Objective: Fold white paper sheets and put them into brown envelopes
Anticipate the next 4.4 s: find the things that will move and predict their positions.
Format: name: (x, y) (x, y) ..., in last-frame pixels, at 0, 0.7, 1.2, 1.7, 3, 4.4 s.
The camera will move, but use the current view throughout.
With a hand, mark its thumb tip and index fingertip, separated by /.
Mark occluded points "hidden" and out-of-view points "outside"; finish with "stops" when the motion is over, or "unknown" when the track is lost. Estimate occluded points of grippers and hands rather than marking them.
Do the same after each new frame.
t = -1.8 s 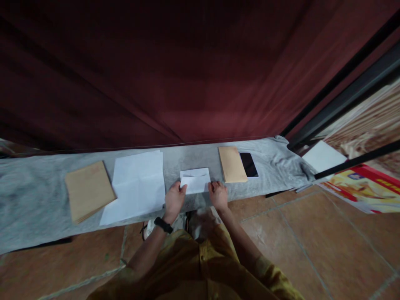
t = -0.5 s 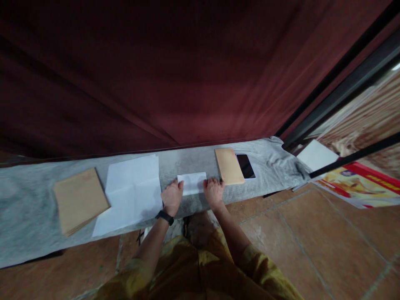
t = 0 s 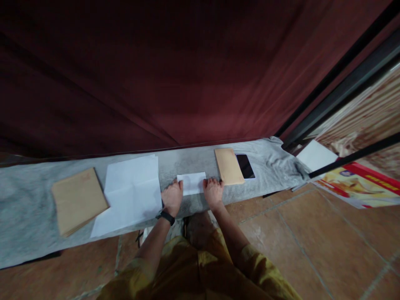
folded white paper sheet: (191, 184) (192, 183) (191, 183) (191, 184) (192, 182) (197, 194)
left hand: (181, 182)/(176, 186) (182, 183)/(175, 184) (199, 195)/(197, 183) (195, 197)/(197, 184) (189, 199)/(181, 186) (194, 204)/(199, 191)
right hand: (206, 181)/(208, 184) (205, 181)/(208, 183) (206, 181)/(208, 184) (191, 190)/(192, 180) (201, 173)/(200, 174) (198, 199)/(199, 187)

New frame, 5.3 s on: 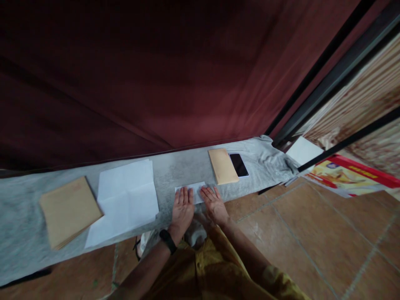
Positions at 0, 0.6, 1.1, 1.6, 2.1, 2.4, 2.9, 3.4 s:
left hand: (189, 204)/(192, 190) (179, 210)/(186, 200) (180, 210)/(186, 204) (176, 210)/(183, 204) (174, 213)/(184, 202) (187, 201)/(188, 190) (193, 202)/(185, 189) (192, 203)/(183, 189)
right hand: (206, 205)/(199, 193) (206, 203)/(199, 198) (208, 203)/(202, 200) (211, 202)/(203, 200) (191, 197)/(187, 189) (193, 200)/(188, 190) (193, 202)/(192, 188) (196, 204)/(196, 190)

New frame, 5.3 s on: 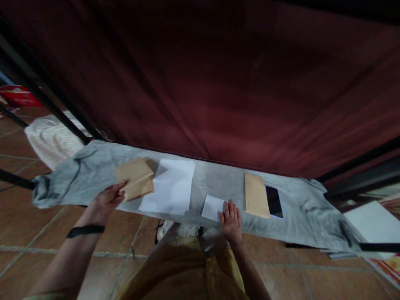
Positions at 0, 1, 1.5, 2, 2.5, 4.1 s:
brown envelope: (134, 175) (169, 185) stops
left hand: (131, 180)/(131, 186) (198, 208)/(199, 208) (216, 213)/(213, 198) (216, 212)/(212, 198) unknown
right hand: (221, 215)/(226, 203) (221, 214)/(226, 202) (223, 215)/(230, 203) (219, 222)/(226, 208) (217, 223)/(223, 210) (233, 214)/(231, 214)

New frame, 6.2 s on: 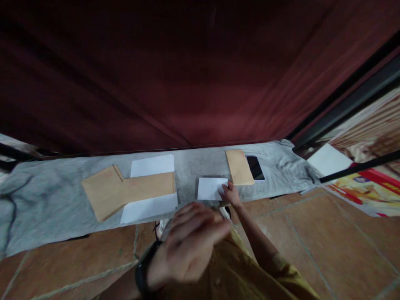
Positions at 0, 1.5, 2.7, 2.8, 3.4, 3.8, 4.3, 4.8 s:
left hand: (204, 224)/(216, 209) (200, 194)/(199, 183) (213, 199)/(210, 187) (207, 199)/(205, 189) (198, 192)/(195, 182) (194, 184)/(192, 178) (197, 184)/(196, 186) (196, 184)/(195, 181)
right hand: (223, 185)/(221, 185) (218, 195)/(222, 184) (218, 196)/(222, 185) (218, 195)/(221, 184) (218, 197)/(221, 184) (225, 187)/(222, 188) (222, 176)/(219, 176) (206, 193)/(206, 182)

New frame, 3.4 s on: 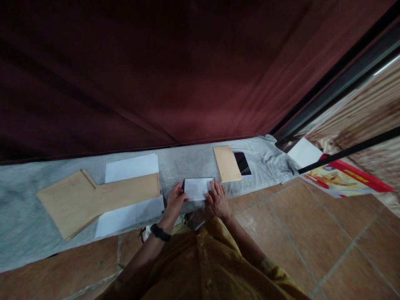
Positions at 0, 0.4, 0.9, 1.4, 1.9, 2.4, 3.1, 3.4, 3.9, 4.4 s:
folded white paper sheet: (198, 189) (199, 195) (197, 190) (196, 191) (196, 190) (196, 190) (196, 188) (197, 181) stops
left hand: (186, 194)/(182, 183) (181, 186)/(179, 179) (184, 185)/(183, 188) (184, 185)/(182, 182) (194, 192)/(191, 180) (189, 194)/(186, 182) (186, 207)/(191, 199) (183, 189)/(184, 191) (183, 181)/(183, 183) (183, 179)/(181, 180)
right hand: (207, 197)/(210, 183) (214, 186)/(211, 187) (210, 175)/(207, 175) (194, 193)/(194, 182) (196, 193)/(198, 181) (213, 204)/(208, 191) (212, 199)/(206, 197) (211, 188)/(209, 194) (210, 182)/(210, 184) (209, 179)/(211, 181)

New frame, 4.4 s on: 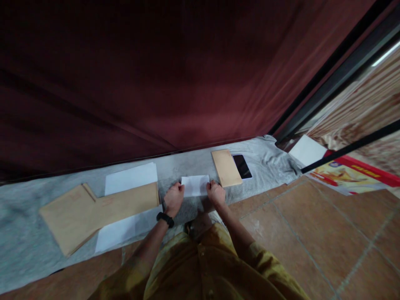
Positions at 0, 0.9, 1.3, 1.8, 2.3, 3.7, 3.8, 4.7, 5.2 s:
folded white paper sheet: (196, 186) (195, 185) (195, 186) (195, 186) (194, 186) (195, 186) (195, 185) (196, 194) (196, 195)
left hand: (182, 186)/(181, 188) (183, 184)/(181, 188) (183, 184)/(180, 187) (199, 197)/(198, 187) (200, 201)/(200, 188) (189, 181)/(190, 177) (189, 181)/(190, 178) (188, 205)/(195, 202) (187, 209)/(195, 198)
right hand: (209, 185)/(211, 186) (209, 184)/(211, 185) (209, 183)/(211, 183) (209, 183)/(211, 183) (207, 187)/(209, 184) (194, 194)/(197, 183) (194, 195)/(196, 183) (210, 205)/(202, 199) (194, 196)/(193, 187)

